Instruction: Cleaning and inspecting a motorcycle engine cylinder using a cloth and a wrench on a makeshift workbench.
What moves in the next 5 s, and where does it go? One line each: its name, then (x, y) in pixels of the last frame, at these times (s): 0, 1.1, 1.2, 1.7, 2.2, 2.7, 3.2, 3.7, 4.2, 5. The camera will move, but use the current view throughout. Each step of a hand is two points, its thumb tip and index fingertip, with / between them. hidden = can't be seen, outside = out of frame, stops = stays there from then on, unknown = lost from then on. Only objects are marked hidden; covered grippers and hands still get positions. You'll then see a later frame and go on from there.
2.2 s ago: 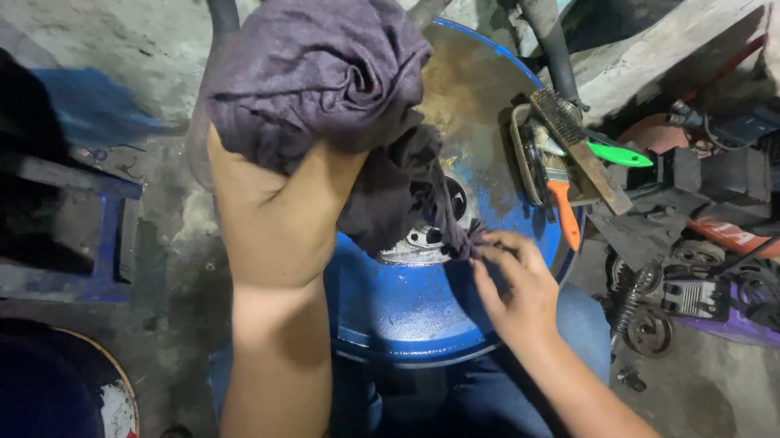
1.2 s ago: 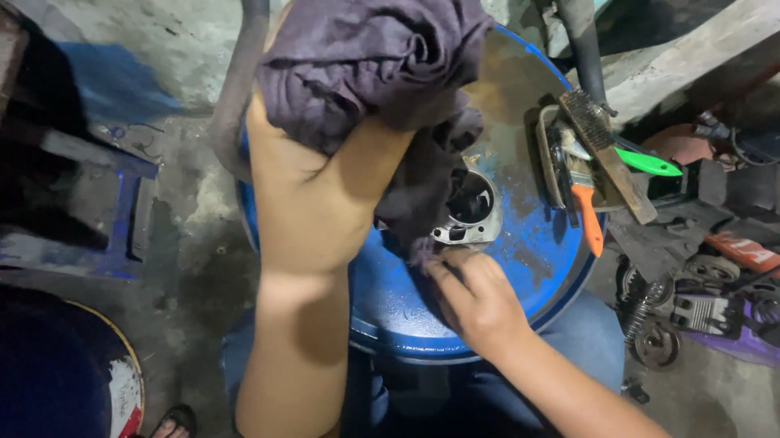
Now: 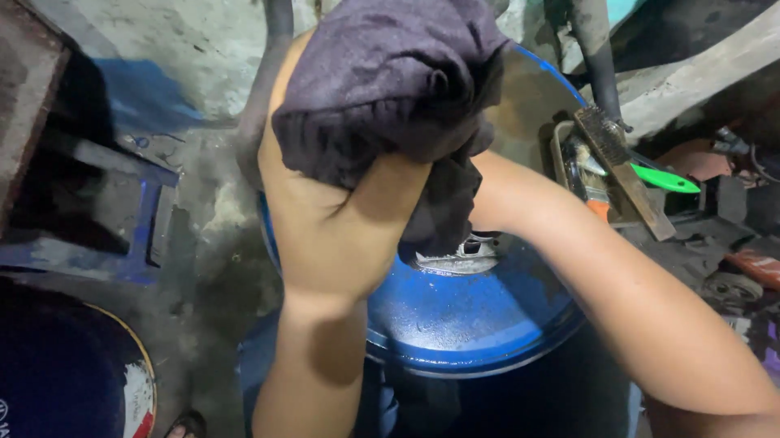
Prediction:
dark purple cloth: (396, 97) (420, 108) (432, 108) (468, 126) (453, 125) (363, 118) (342, 106) (351, 111) (352, 113) (440, 136)
left hand: (421, 123)/(384, 53) (436, 127)/(416, 49) (445, 140)/(415, 43) (470, 162)/(452, 52) (455, 165)/(416, 49) (409, 150)/(355, 81) (388, 135)/(322, 67) (383, 130)/(326, 61) (377, 123)/(322, 47) (453, 190)/(412, 53)
right hand: (451, 208)/(442, 202) (451, 285)/(461, 290) (449, 286)/(466, 293) (529, 286)/(523, 281) (564, 234)/(564, 229) (487, 170)/(491, 167) (485, 186)/(484, 186) (495, 206)/(492, 212) (484, 248)/(478, 263) (449, 297)/(447, 299)

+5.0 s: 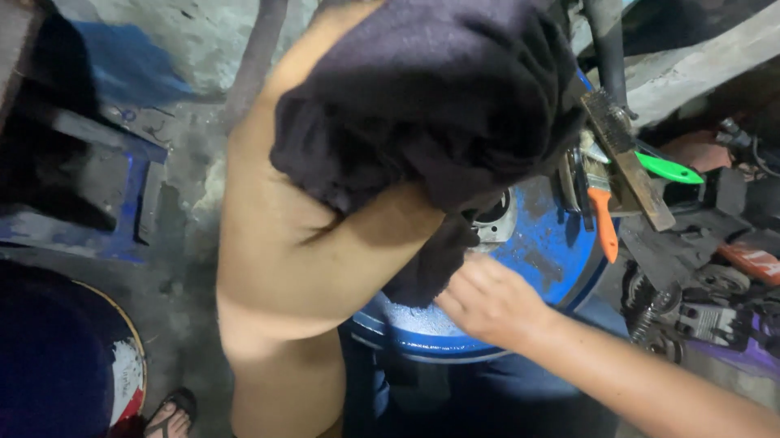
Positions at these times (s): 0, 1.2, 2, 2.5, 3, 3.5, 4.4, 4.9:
dark purple cloth: (439, 116) (476, 117) (442, 112) (222, 89) (276, 55) outside (396, 72) (380, 70)
left hand: (454, 169)/(413, 13) (438, 157)/(339, 4) (473, 139)/(448, 20) (369, 102)/outside (212, 35)/(206, 66) outside (423, 78)/outside (414, 212)/(386, 194)
right hand: (443, 284)/(440, 286) (506, 269)/(508, 258) (505, 265)/(509, 256) (455, 273)/(452, 269) (560, 257)/(568, 237) (568, 251)/(575, 231) (502, 178)/(498, 179) (482, 174)/(498, 216)

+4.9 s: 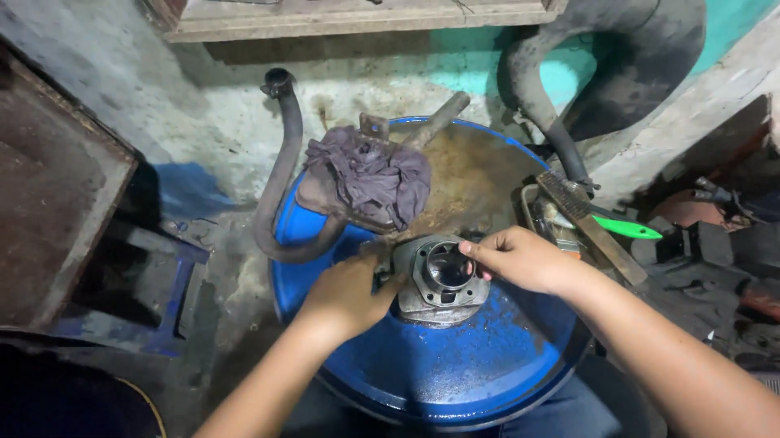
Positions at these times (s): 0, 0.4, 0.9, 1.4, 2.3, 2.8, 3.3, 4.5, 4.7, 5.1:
finned metal engine cylinder: (440, 276) (440, 276) (440, 276) (440, 276) (440, 276) (435, 274) (439, 277) (447, 300) (450, 300) (454, 302)
left hand: (401, 279)/(381, 268) (410, 267)/(390, 279) (414, 273)/(396, 279) (411, 270)/(392, 267) (415, 275)/(388, 264) (411, 277)/(389, 270) (419, 280)/(398, 271) (418, 316)/(402, 285) stops
right hand: (458, 244)/(478, 279) (460, 252)/(478, 277) (462, 247)/(474, 280) (463, 239)/(469, 246) (456, 238)/(451, 237) (443, 239)/(461, 248) (456, 254)/(453, 246) (490, 319)/(467, 259) (485, 322)/(469, 280) (487, 319)/(473, 269)

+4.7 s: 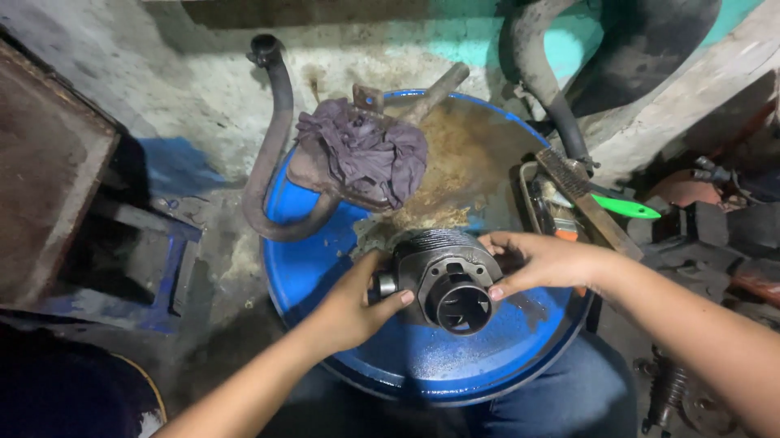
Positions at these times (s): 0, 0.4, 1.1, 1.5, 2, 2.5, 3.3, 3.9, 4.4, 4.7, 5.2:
finned metal engine cylinder: (446, 277) (448, 277) (446, 252) (440, 233) (438, 233) (441, 246) (447, 257) stops
left hand: (416, 293)/(400, 261) (411, 289)/(401, 260) (390, 276)/(392, 236) (391, 253)/(394, 239) (388, 256)/(393, 236) (386, 270)/(390, 267) (362, 235)/(363, 231) (421, 185)/(419, 180) (399, 193)/(402, 185) (395, 184)/(408, 178) (382, 190)/(415, 168)
right hand: (481, 299)/(464, 257) (482, 297)/(470, 246) (478, 284)/(491, 213) (465, 261)/(487, 217) (466, 255)/(483, 227) (472, 292)/(480, 256) (514, 252)/(518, 221) (585, 192)/(489, 182) (562, 184)/(500, 187) (562, 184)/(497, 180) (568, 194)/(503, 184)

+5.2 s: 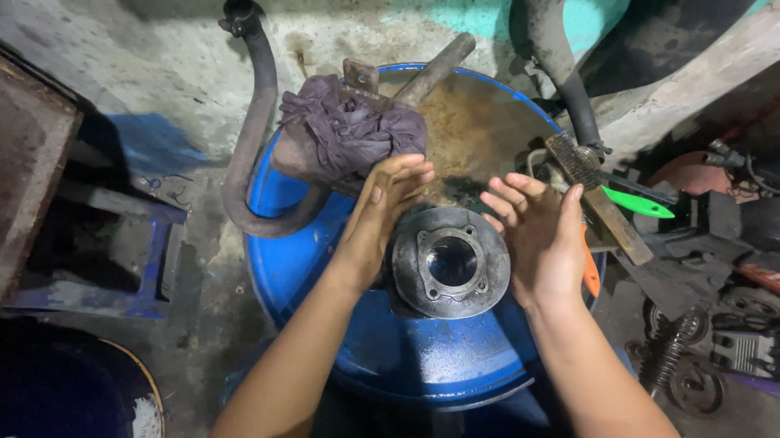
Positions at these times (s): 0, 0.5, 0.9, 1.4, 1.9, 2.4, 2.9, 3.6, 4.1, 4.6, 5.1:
left hand: (377, 185)/(414, 157) (392, 188)/(431, 163) (399, 189)/(439, 166) (406, 189)/(439, 166) (388, 187)/(415, 151) (405, 172)/(451, 152) (372, 171)/(417, 141) (394, 187)/(429, 154) (410, 202)/(426, 156) (405, 206)/(438, 164) (421, 200)/(423, 169)
right hand: (584, 191)/(510, 175) (593, 210)/(522, 188) (583, 222)/(518, 202) (597, 238)/(531, 207) (600, 205)/(542, 182) (531, 216)/(485, 193) (569, 194)/(510, 174) (566, 193)/(505, 172) (556, 182)/(491, 161) (545, 184)/(475, 171) (555, 178)/(490, 175)

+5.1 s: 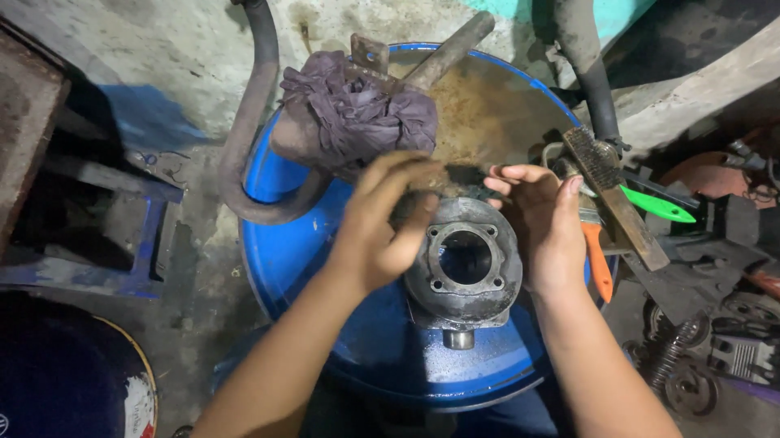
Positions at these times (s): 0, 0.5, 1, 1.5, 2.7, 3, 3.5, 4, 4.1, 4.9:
dark purple cloth: (361, 112) (361, 112) (361, 112) (363, 123) (385, 144) (420, 166) (476, 213) (522, 267) (526, 275) (527, 255)
left hand: (433, 197)/(437, 163) (372, 153)/(375, 147) (366, 164)/(343, 106) (375, 174)/(365, 103) (312, 156)/(294, 118) (336, 171)/(321, 128) (383, 177)/(389, 131) (455, 268)/(502, 194) (467, 292)/(503, 202) (467, 266)/(454, 250)
right hand: (579, 179)/(506, 171) (592, 179)/(520, 170) (597, 179)/(534, 161) (584, 176)/(526, 165) (464, 243)/(492, 188) (441, 263)/(449, 245) (633, 199)/(629, 188) (640, 208)/(645, 195) (641, 206)/(647, 194) (609, 204)/(612, 193)

